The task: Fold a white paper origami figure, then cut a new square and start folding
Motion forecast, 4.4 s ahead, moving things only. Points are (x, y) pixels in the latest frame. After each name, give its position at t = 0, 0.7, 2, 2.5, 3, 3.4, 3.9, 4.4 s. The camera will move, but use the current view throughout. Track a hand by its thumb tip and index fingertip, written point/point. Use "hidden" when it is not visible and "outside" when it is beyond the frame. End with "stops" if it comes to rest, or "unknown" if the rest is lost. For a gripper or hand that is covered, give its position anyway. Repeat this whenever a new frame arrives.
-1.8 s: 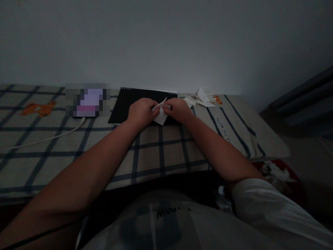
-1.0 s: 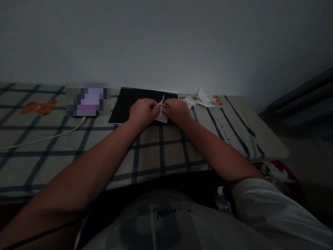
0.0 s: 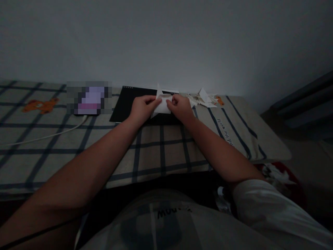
left hand: (160, 100)/(160, 100) (152, 101)/(150, 86) (150, 111)/(162, 109) (154, 111)/(161, 109) (152, 111)/(161, 109) (153, 111)/(162, 107) (158, 112)/(163, 107) (158, 112)/(163, 109)
right hand: (168, 101)/(170, 106) (168, 101)/(169, 104) (172, 102)/(170, 104) (169, 108)/(166, 106) (169, 110)/(166, 105) (168, 110)/(164, 111) stops

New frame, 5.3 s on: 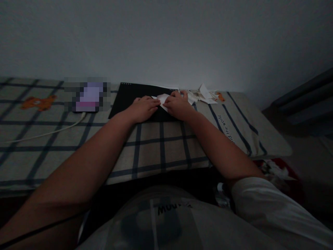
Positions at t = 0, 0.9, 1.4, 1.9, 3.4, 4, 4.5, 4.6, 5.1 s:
left hand: (157, 107)/(161, 104) (157, 110)/(161, 106) (157, 111)/(163, 106) (157, 110)/(163, 106) (156, 110)/(160, 104) (156, 110)/(160, 105) (157, 110)/(160, 106) (157, 110)/(161, 106) (157, 113)/(166, 109)
right hand: (166, 107)/(163, 107) (165, 105)/(159, 103) (164, 105)/(159, 103) (164, 105)/(160, 101) (168, 104)/(165, 103) (166, 104)/(166, 106) (167, 106)/(166, 107) (168, 106)/(166, 108) (170, 103)/(169, 102)

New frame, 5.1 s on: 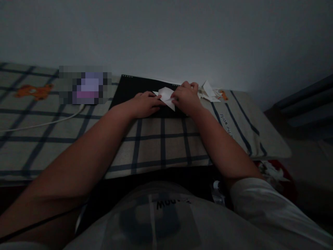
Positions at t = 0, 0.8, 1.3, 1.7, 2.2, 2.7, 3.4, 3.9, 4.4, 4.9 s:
left hand: (158, 108)/(167, 105) (162, 116)/(167, 105) (162, 117)/(165, 100) (162, 116)/(164, 101) (164, 118)/(165, 102) (169, 119)/(168, 102) (170, 117)/(164, 101) stops
right hand: (171, 99)/(171, 98) (172, 102)/(171, 103) (170, 105)/(169, 105) (171, 104)/(169, 103) (172, 105)/(169, 104) (169, 104)/(168, 102) (166, 106)/(165, 106) (162, 107)/(164, 107) (166, 97)/(165, 98) (171, 97)/(168, 98)

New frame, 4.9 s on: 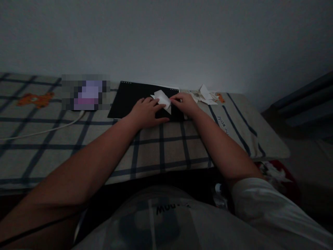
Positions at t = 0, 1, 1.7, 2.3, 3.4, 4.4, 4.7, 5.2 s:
white folded origami paper: (163, 100) (164, 106) (164, 106) (163, 109) stops
left hand: (168, 118)/(165, 105) (163, 119)/(165, 109) (159, 113)/(162, 107) (159, 111)/(162, 107) (160, 114)/(161, 108) stops
right hand: (170, 101)/(167, 102) (164, 108)/(159, 100) (166, 110)/(160, 102) (164, 108)/(160, 103) (164, 106)/(159, 104) (165, 105)/(157, 98) (166, 104)/(159, 97) (166, 106)/(162, 104)

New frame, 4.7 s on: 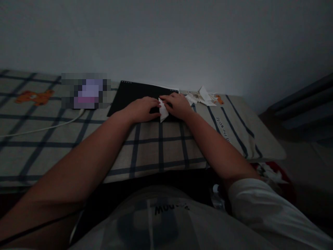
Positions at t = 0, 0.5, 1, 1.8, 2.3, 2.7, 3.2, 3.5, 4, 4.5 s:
white folded origami paper: (163, 110) (163, 110) (161, 108) (160, 107) (159, 107) (159, 106) stops
right hand: (165, 104)/(159, 97) (166, 107)/(162, 105) (163, 112)/(159, 107) (164, 107)/(160, 107) (163, 109)/(159, 109) (161, 112)/(161, 109) (163, 110)/(160, 110) (163, 113)/(160, 109) (161, 119)/(161, 109) (164, 103)/(165, 104)

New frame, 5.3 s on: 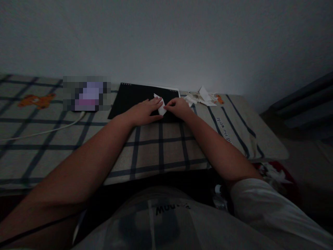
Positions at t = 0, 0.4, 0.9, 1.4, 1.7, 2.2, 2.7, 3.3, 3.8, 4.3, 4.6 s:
white folded origami paper: (161, 105) (161, 103) (160, 91) (159, 91) (160, 91) (160, 92) (160, 92) (161, 94) (161, 95) (161, 98) (158, 95)
left hand: (161, 116)/(165, 102) (160, 118)/(165, 101) (161, 97)/(160, 100) (160, 101)/(158, 104) (160, 102)/(158, 104) (160, 105)/(158, 104) (161, 103)/(158, 104) (161, 103)/(159, 106) (160, 104)/(160, 107) (160, 103)/(159, 104) (159, 99)/(156, 102)
right hand: (164, 107)/(165, 108) (162, 105)/(165, 108) (161, 94)/(166, 101) (161, 95)/(166, 100) (161, 100)/(163, 104) (160, 101)/(163, 104) (160, 101)/(162, 105) (159, 103)/(164, 106) (157, 102)/(167, 106) (160, 101)/(166, 106) (159, 101)/(161, 106)

